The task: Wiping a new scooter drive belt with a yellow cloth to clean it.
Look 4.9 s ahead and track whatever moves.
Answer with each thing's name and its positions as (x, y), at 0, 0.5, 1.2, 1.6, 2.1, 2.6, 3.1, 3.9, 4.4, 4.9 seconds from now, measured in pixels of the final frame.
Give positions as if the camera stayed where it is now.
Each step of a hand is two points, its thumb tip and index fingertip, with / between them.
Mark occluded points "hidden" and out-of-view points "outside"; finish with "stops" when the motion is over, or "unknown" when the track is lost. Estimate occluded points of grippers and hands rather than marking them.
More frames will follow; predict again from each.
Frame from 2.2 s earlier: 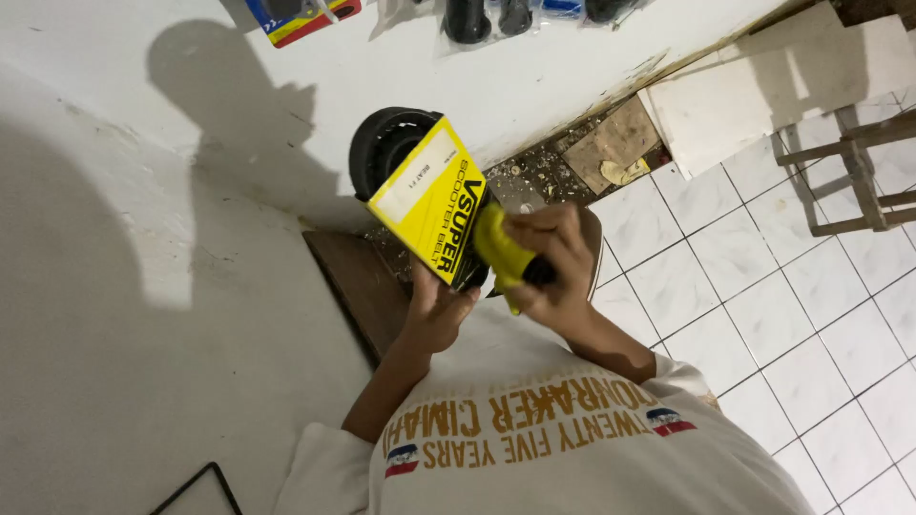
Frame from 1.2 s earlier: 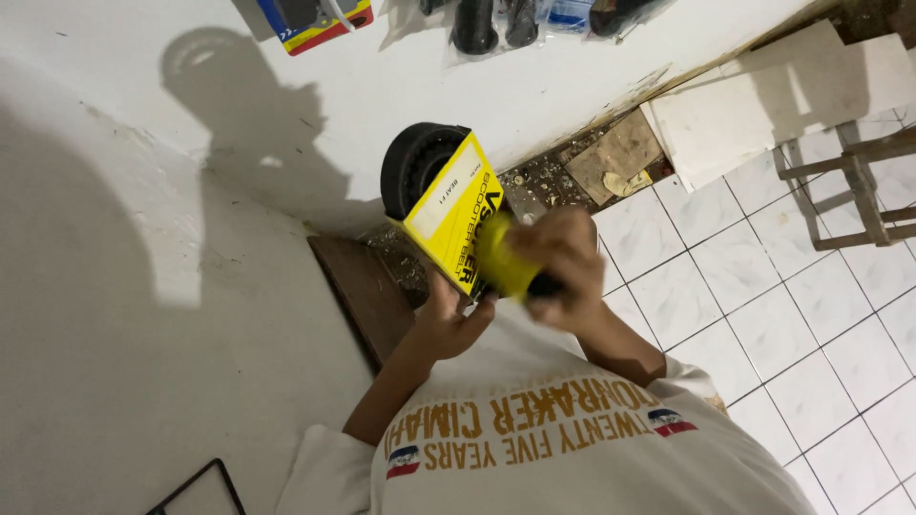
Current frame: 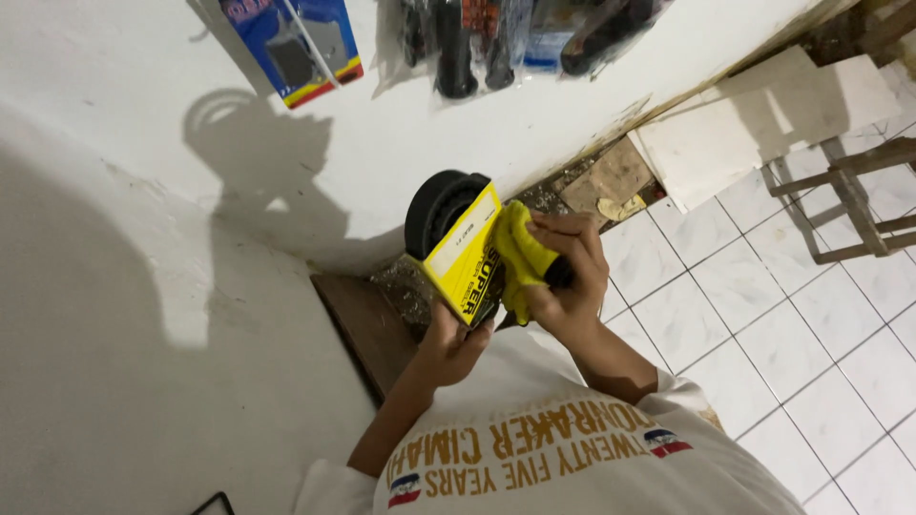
black scooter belt in yellow sleeve: (458, 249) (467, 245) (475, 238) (484, 231) (476, 236) (492, 248) (487, 248) stops
yellow cloth with black trim: (525, 257) (527, 257) (493, 288) (488, 280) (514, 239) (525, 231) (502, 261) (521, 245) (529, 230) (509, 256)
right hand: (527, 272)/(534, 234) (523, 280)/(533, 235) (497, 323)/(495, 278) (496, 329)/(489, 273) (523, 281)/(525, 217) (528, 267)/(537, 206) (510, 307)/(505, 238) (513, 277)/(527, 225) (527, 257)/(537, 215) (508, 287)/(516, 242)

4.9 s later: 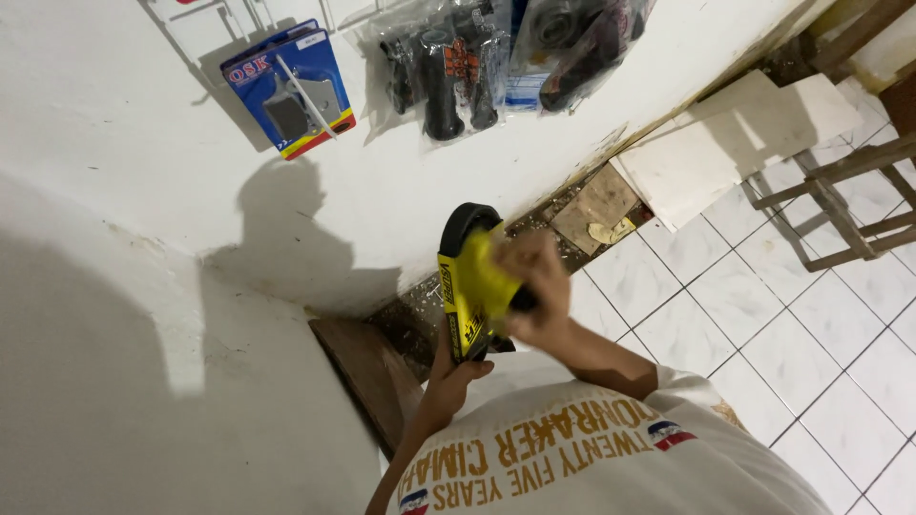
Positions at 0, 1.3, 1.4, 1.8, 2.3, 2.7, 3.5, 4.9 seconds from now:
yellow cloth with black trim: (491, 278) (503, 259) (481, 288) (481, 275) (494, 251) (487, 252) (474, 266) (454, 309)
left hand: (483, 366)/(456, 309) (470, 371)/(444, 307) (472, 365)/(447, 304) (470, 366)/(447, 303) (467, 377)/(446, 312) (469, 382)/(443, 316) (475, 373)/(447, 311) (466, 377)/(443, 314)
right hand: (493, 306)/(496, 265) (504, 289)/(508, 247) (480, 318)/(481, 269) (485, 307)/(486, 261) (492, 273)/(500, 227) (487, 275)/(492, 231) (473, 299)/(484, 249) (444, 320)/(451, 296)

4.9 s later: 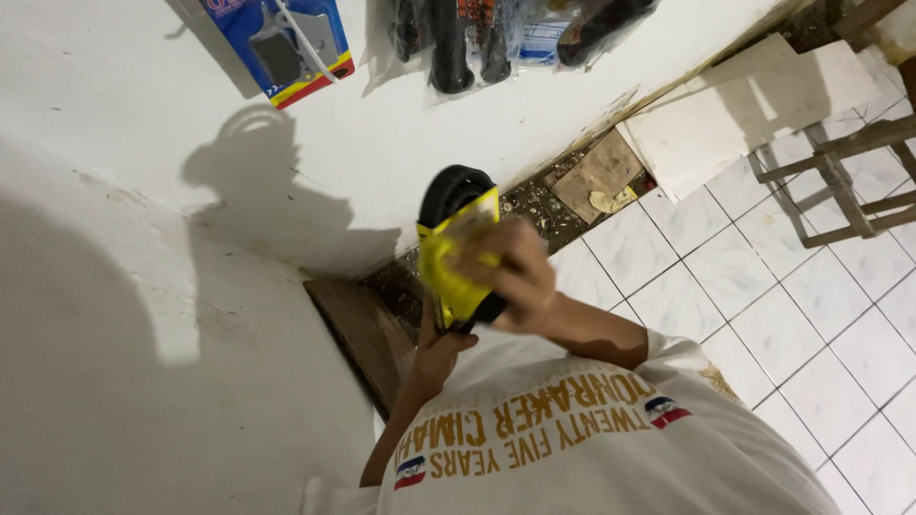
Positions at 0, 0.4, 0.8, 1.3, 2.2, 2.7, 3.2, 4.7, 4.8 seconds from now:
black scooter belt in yellow sleeve: (458, 243) (465, 256) (465, 254) (462, 246) (471, 259) (456, 252) (464, 260) (477, 245) (473, 258)
yellow cloth with black trim: (457, 276) (507, 208) (514, 199) (461, 275) (507, 225) (519, 230) (515, 213) (471, 291) (503, 231)
right hand: (446, 287)/(454, 263) (483, 241)/(503, 205) (504, 217)/(520, 175) (453, 292)/(459, 258) (502, 267)/(510, 216) (513, 247)/(525, 202) (510, 246)/(522, 193) (462, 313)/(463, 277) (486, 265)/(503, 217)

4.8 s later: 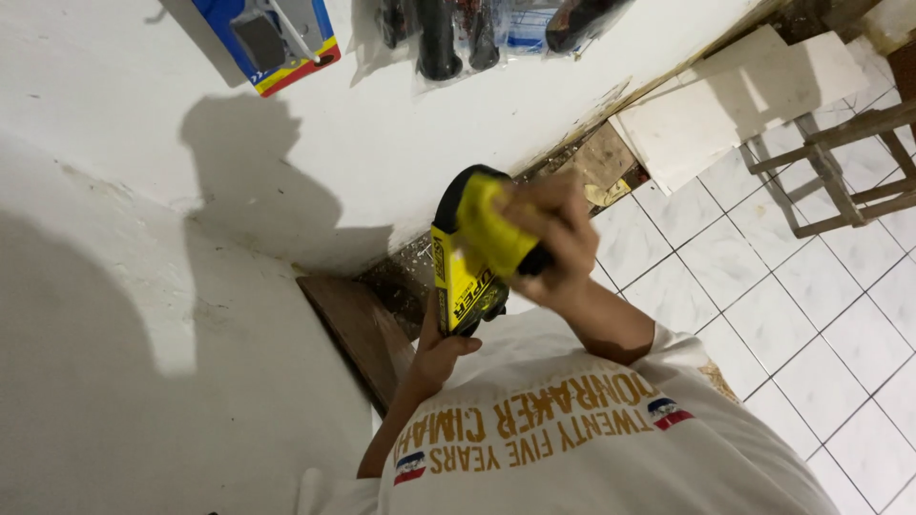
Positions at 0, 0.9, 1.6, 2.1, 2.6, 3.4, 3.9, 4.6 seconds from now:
black scooter belt in yellow sleeve: (468, 253) (467, 256) (471, 241) (469, 243) (467, 238) (448, 235) (447, 233) (423, 225)
yellow cloth with black trim: (497, 227) (518, 206) (471, 267) (481, 257) (514, 451) (463, 242) (464, 258) hidden
left hand: (469, 346)/(453, 276) (468, 349)/(452, 282) (470, 340)/(446, 277) (462, 343)/(444, 279) (464, 345)/(441, 266) (466, 308)/(430, 249) (464, 302)/(428, 246) (446, 294)/(401, 242)
right hand: (480, 262)/(497, 213) (510, 237)/(522, 183) (462, 288)/(468, 249) (481, 296)/(480, 238) outside (474, 304)/(459, 249) (470, 280)/(462, 230) unknown

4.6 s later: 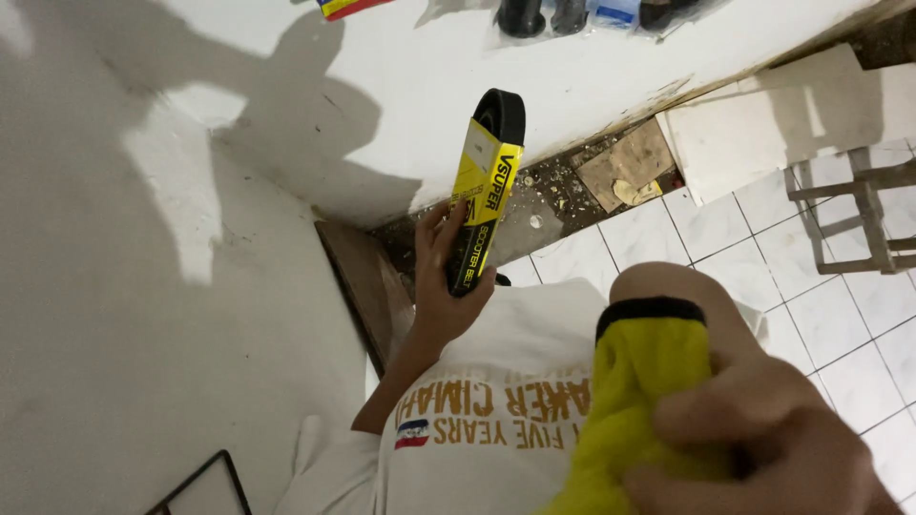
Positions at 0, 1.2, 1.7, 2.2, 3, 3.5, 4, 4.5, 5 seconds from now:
black scooter belt in yellow sleeve: (485, 190) (503, 240) (510, 261) (511, 286) (524, 276) (466, 210) (518, 208) (512, 215) (504, 203)
yellow cloth with black trim: hidden (570, 237) (596, 225) (608, 235) (606, 194) (599, 230) (510, 242) (559, 193) (483, 271)
left hand: (489, 267)/(461, 203) (470, 253)/(474, 220) (477, 270)/(476, 232) (480, 285)/(481, 246) (488, 274)/(488, 240) (448, 237)/(431, 200) (498, 275)/(475, 222) (502, 271)/(481, 222) (492, 275)/(473, 229)

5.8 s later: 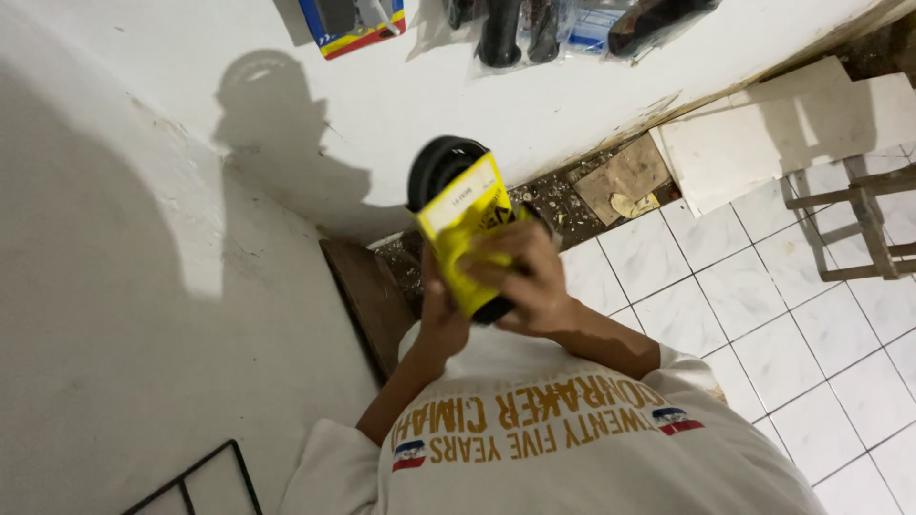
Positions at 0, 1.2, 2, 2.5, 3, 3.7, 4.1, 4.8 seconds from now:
black scooter belt in yellow sleeve: (465, 215) (444, 232) (428, 220) (402, 219) (403, 219) (399, 226) (394, 231) (407, 234)
yellow cloth with black trim: (471, 273) (497, 234) (500, 247) (463, 317) (476, 300) (481, 294) (484, 290) (497, 289)
left hand: (487, 289)/(452, 232) (411, 283)/(457, 249) (391, 270)/(437, 229) (376, 280)/(415, 232) (371, 273)/(422, 222) (372, 280)/(419, 223) (367, 283)/(412, 217) (373, 281)/(427, 220)
right hand: (479, 270)/(487, 239) (480, 270)/(488, 241) (490, 276)/(492, 244) (461, 309)/(462, 283) (472, 311)/(465, 292) (472, 306)/(471, 281) (481, 301)/(475, 280) (497, 320)/(485, 288)

